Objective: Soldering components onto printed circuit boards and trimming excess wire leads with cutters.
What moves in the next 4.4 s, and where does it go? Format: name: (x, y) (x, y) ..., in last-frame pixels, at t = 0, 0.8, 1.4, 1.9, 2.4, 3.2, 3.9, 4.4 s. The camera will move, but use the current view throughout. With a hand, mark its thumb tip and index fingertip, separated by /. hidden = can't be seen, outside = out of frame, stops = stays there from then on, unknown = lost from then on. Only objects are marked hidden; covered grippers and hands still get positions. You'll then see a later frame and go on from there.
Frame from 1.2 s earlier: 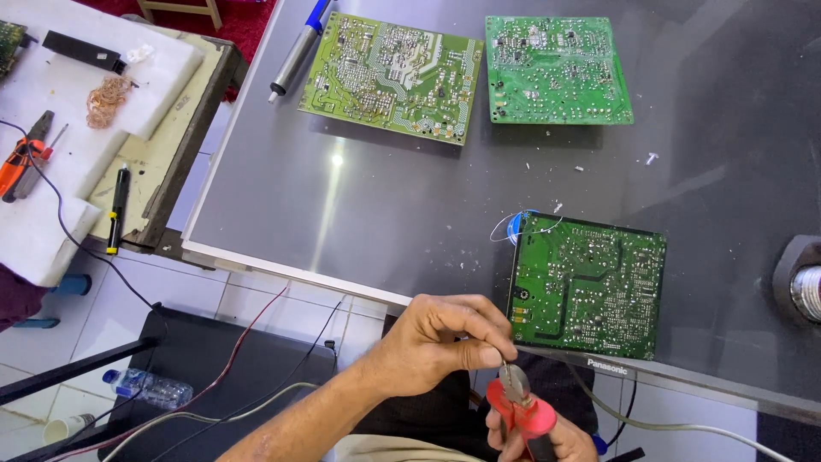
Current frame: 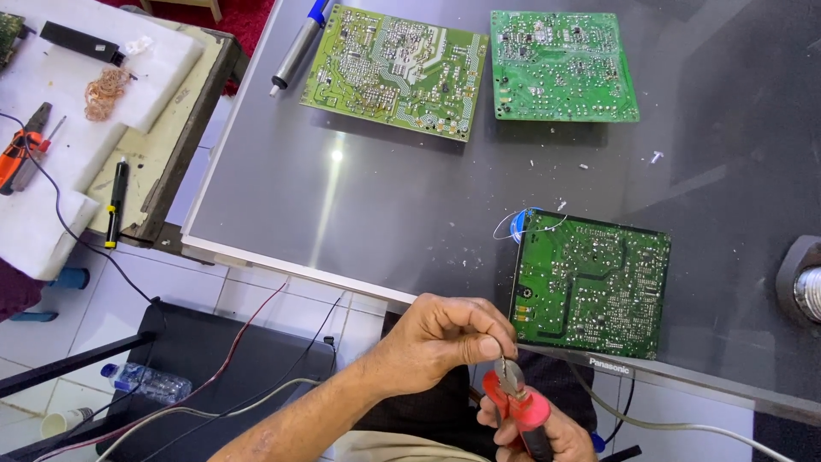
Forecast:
red-handled wire cutters: (518, 400) (517, 402) (518, 402) (516, 403) (508, 409) (523, 412) (532, 391) (509, 386)
short thin wire piece: (502, 355) (502, 355) (504, 355) (502, 357) (504, 366) (500, 363) (492, 334) (478, 334)
left hand: (502, 347)/(511, 351) (502, 350)/(511, 353) (504, 349)/(511, 356) (504, 352)/(511, 358) (498, 352)/(508, 356) (493, 364)/(485, 364) (477, 327)/(486, 337) (465, 328)/(465, 339)
right hand: outside/(493, 420) outside/(495, 445) (494, 456)/(497, 427) outside/(489, 432) (499, 413)/(478, 440) (526, 431)/(519, 397) (530, 425)/(526, 398) (487, 449)/(486, 438)

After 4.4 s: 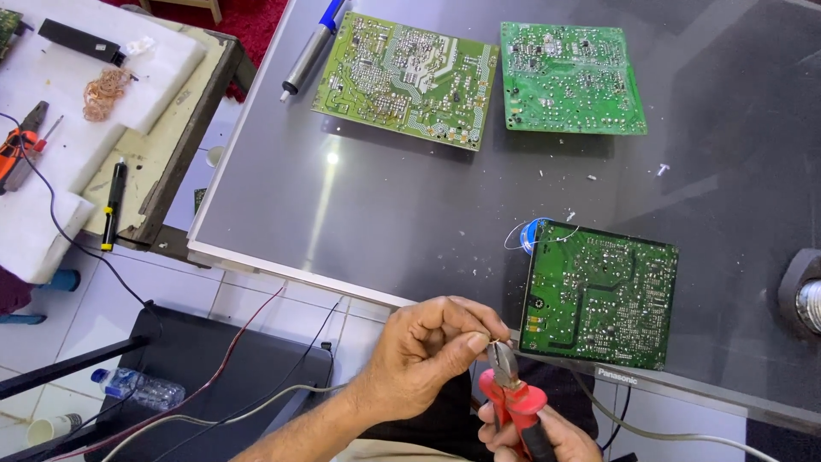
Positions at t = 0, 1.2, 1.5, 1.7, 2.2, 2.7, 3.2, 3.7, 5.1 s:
red-handled wire cutters: (514, 394) (470, 350) (476, 351) (482, 361) (490, 363) (483, 358) (542, 375) (578, 382) (599, 389)
short thin wire piece: (493, 343) (449, 296) (453, 298) (458, 309) (463, 313) (453, 311) (450, 321) (516, 393) (538, 400)
left hand: (479, 337)/(479, 348) (442, 295)/(447, 302) (443, 296)/(448, 303) (449, 308)/(449, 313) (459, 316)/(455, 325) (448, 313)/(446, 322) (444, 323)/(446, 331) (508, 392)/(499, 396) (542, 383)/(520, 414)
right hand: (493, 457)/(492, 447) (467, 373)/(445, 390) (456, 383)/(455, 376) (460, 397)/(458, 371) (470, 398)/(460, 368) (461, 389)/(458, 383) (496, 406)/(499, 391) (533, 387)/(534, 372) (554, 401)/(538, 393)

